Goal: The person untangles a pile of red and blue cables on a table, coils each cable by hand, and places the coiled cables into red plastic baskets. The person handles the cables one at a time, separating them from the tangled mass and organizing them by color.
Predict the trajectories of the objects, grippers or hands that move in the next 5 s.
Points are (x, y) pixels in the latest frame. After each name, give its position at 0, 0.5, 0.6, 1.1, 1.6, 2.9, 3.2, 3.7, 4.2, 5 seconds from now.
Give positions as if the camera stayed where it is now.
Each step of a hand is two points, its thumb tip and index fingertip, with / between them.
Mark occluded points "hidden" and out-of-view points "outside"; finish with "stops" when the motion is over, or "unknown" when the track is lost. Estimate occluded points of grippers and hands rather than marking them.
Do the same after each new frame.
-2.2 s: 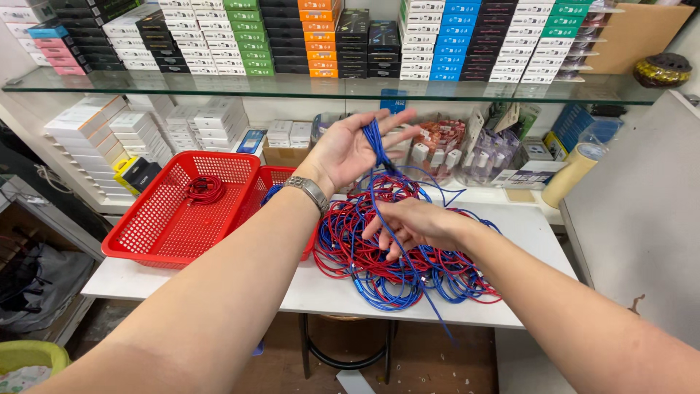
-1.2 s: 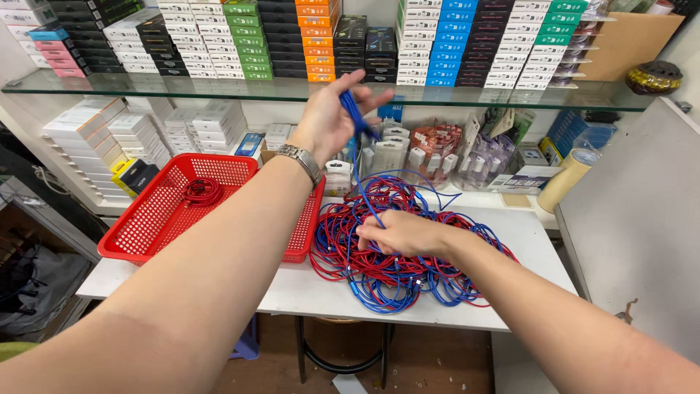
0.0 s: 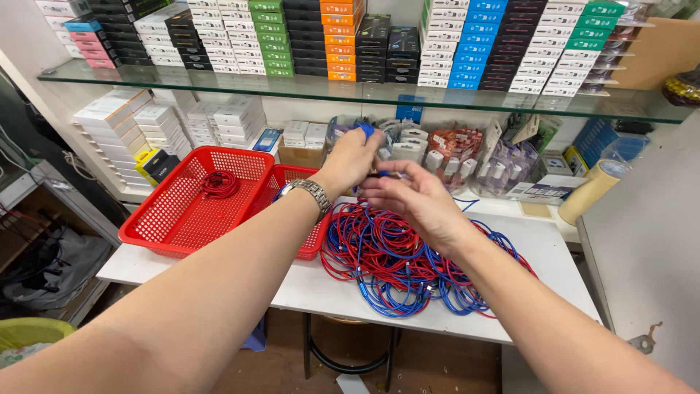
blue charging cable: (369, 140) (384, 191) (388, 195) (398, 174) (389, 196) (294, 192) (294, 193) (288, 192) stops
left hand: (386, 130)/(385, 143) (416, 148)/(401, 173) (418, 151)/(405, 172) (392, 157)/(394, 156) (395, 184)/(382, 169) (272, 188)/(276, 182) (269, 204)/(268, 201) (308, 173)/(310, 165) (403, 180)/(402, 175) (388, 157)/(407, 183)
right hand: (387, 179)/(380, 169) (403, 168)/(389, 165) (403, 168)/(391, 170) (412, 152)/(411, 157) (404, 169)/(399, 177) (302, 183)/(304, 182) (303, 195)/(307, 193) (313, 170)/(312, 173) (413, 178)/(409, 184) (419, 187)/(419, 186)

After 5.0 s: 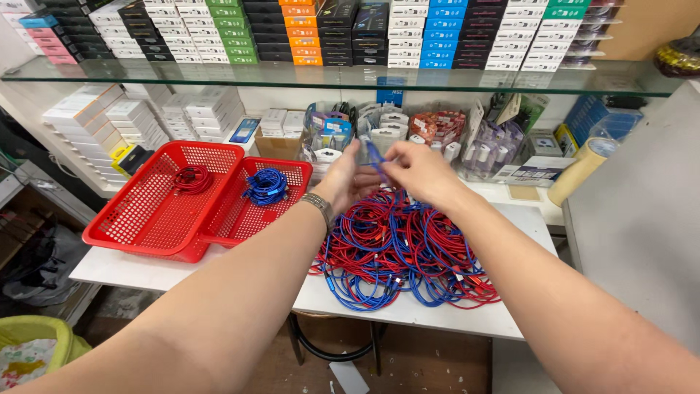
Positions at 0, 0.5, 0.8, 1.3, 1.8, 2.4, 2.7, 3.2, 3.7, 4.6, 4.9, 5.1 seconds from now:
blue charging cable: (375, 160) (340, 168) (318, 146) (307, 173) (313, 141) (329, 173) (291, 147) (337, 171) (337, 159) (308, 95) (272, 125) (271, 136)
left hand: (356, 144)/(380, 170) (356, 138)/(371, 151) (236, 124)/(252, 125) (286, 145)/(306, 148) (286, 128)/(305, 136) (330, 179)/(346, 177) (284, 148)/(299, 147) (326, 140)/(341, 164) (274, 125)/(283, 144) (254, 94)/(268, 84) (230, 82)/(245, 68) (267, 96)/(286, 89)
right hand: (383, 174)/(386, 172) (378, 175)/(385, 172) (397, 157)/(404, 154) (343, 203)/(350, 205) (373, 96)/(370, 99) (377, 169)/(372, 140) (354, 111)/(360, 113) (369, 165)/(368, 168) (411, 200)/(418, 206) (382, 128)/(381, 133) (330, 200)/(333, 210) (289, 209)/(285, 230)

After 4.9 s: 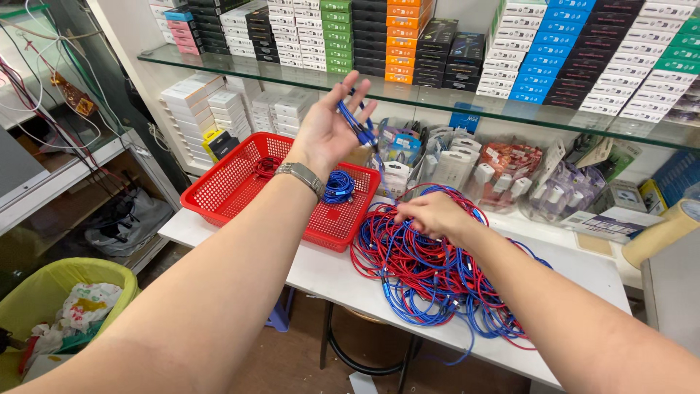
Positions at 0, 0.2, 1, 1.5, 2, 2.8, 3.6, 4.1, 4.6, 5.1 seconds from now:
blue charging cable: (363, 131) (365, 140) (406, 115) (388, 150) (407, 172) (400, 157) (380, 150) (419, 185) (388, 148) (383, 152)
left hand: (338, 86)/(353, 76) (368, 104)/(384, 101) (372, 76)/(384, 87) (389, 111)/(405, 117) (418, 151)/(422, 169) (407, 145)/(406, 144) (400, 101)/(404, 110) (435, 154)/(444, 180) (371, 105)/(386, 112) (363, 116)/(377, 124)
right hand: (399, 210)/(398, 221) (369, 210)/(359, 229) (473, 135)/(458, 138) (386, 189)/(376, 210) (473, 157)/(461, 171) (410, 185)/(400, 202) (390, 205)/(381, 230) (472, 159)/(465, 165) (414, 175)/(408, 178) (422, 190)/(413, 168)

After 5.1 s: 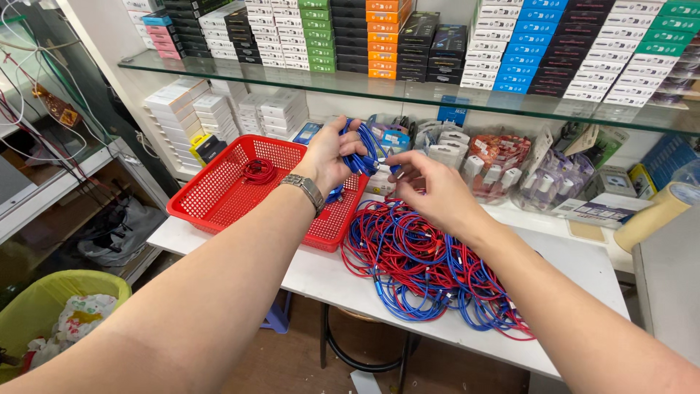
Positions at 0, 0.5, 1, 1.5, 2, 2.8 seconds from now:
blue charging cable: (362, 150) (372, 172) (386, 166) (402, 187) (385, 180) (330, 182)
left hand: (342, 115)/(356, 122) (381, 131)/(386, 145) (397, 134)/(401, 150) (416, 157)/(413, 171) (374, 163)/(379, 164) (320, 165)/(325, 171)
right hand: (401, 187)/(392, 165) (384, 177)/(391, 177) (390, 164)/(391, 158) (420, 180)/(406, 173) (404, 179)/(401, 174) (347, 180)/(343, 176)

